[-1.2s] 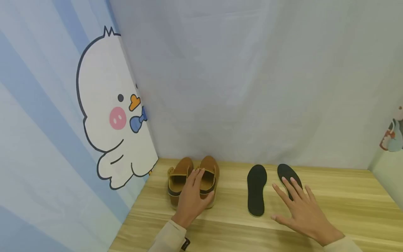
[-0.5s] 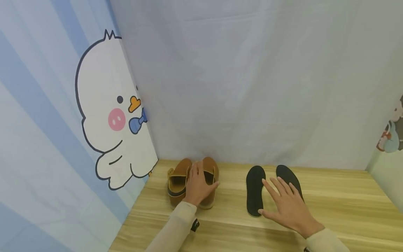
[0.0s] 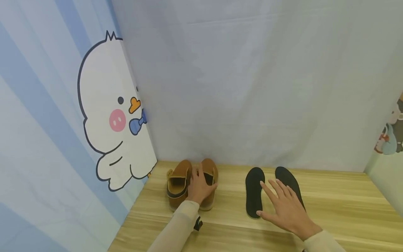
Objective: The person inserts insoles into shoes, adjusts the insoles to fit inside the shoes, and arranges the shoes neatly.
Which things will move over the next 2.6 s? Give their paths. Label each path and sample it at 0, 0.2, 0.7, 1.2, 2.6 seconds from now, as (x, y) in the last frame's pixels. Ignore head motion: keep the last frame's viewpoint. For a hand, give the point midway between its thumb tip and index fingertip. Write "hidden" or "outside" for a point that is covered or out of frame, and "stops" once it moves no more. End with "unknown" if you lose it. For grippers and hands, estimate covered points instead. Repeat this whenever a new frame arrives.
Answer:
brown leather shoe: (208, 181) (208, 181) (212, 186) (221, 193) (226, 199)
left hand: (206, 169) (206, 170) (210, 175) (214, 180) (209, 179)
right hand: (253, 192) (252, 193) (252, 194) (243, 196) (234, 197)

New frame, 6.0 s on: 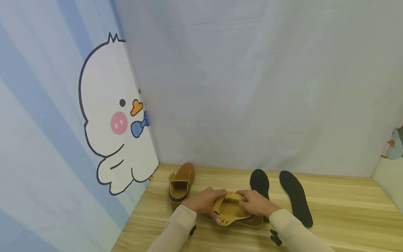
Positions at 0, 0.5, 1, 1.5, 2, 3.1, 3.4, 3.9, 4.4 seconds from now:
black insole: (297, 198) (297, 198) (297, 198) (295, 197) (297, 196) (283, 185) (261, 193) (247, 206) (234, 207)
right hand: (233, 193) (232, 194) (262, 177) (288, 187) (291, 194) (279, 184) (263, 189) (252, 201) (242, 203)

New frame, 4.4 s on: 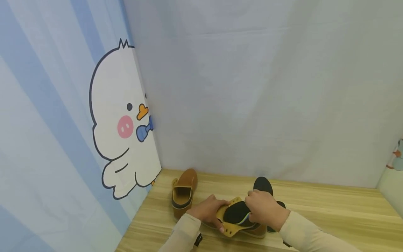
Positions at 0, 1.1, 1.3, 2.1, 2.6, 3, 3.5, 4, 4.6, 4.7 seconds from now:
black insole: (243, 212) (241, 212) (240, 212) (236, 213) (237, 214) (236, 213) (230, 213) (228, 215) stops
right hand: (247, 209) (242, 207) (243, 207) (240, 210) (240, 209) (237, 209) (230, 211) (225, 212) stops

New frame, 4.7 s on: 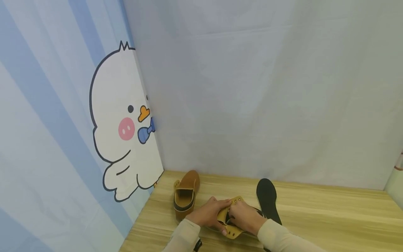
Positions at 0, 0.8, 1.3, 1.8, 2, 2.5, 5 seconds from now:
black insole: (229, 218) (229, 220) (230, 219) (233, 217) (233, 217) (235, 218) (238, 220)
right hand: (227, 216) (227, 216) (232, 221) (237, 224) (236, 224) (244, 223) (242, 213)

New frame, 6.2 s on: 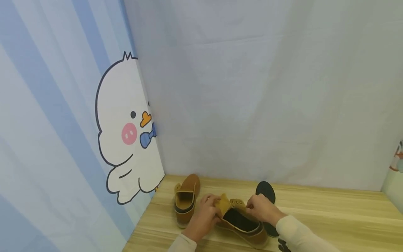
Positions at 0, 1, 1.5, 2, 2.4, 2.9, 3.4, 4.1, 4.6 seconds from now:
brown leather shoe: (237, 222) (228, 219) (228, 220) (229, 219) (228, 219) (219, 209) (216, 203) stops
black insole: (240, 220) (228, 218) (229, 221) (230, 222) (229, 219) (219, 207) (216, 201) stops
left hand: (218, 213) (216, 193) (217, 206) (221, 207) (215, 201) (209, 192) (206, 187) (187, 182) (184, 185)
right hand: (242, 207) (232, 212) (232, 212) (232, 211) (231, 210) (222, 203) (219, 196) (246, 202) (253, 206)

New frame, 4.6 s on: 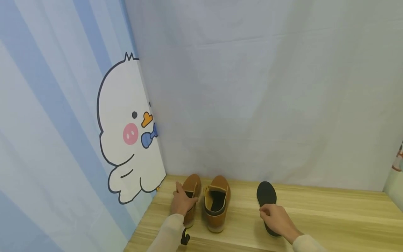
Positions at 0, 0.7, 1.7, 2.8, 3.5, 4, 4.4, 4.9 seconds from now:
brown leather shoe: (190, 199) (180, 181) (234, 191) (250, 211) (254, 216) (262, 213) (266, 217) (268, 220)
black insole: (267, 200) (268, 207) (287, 207) (300, 210) stops
left hand: (185, 185) (179, 173) (229, 180) (243, 198) (242, 211) (253, 217) (249, 214) (263, 201)
right hand: (253, 207) (259, 218) (286, 223) (275, 219) (251, 218) (267, 216) (273, 215) (275, 214)

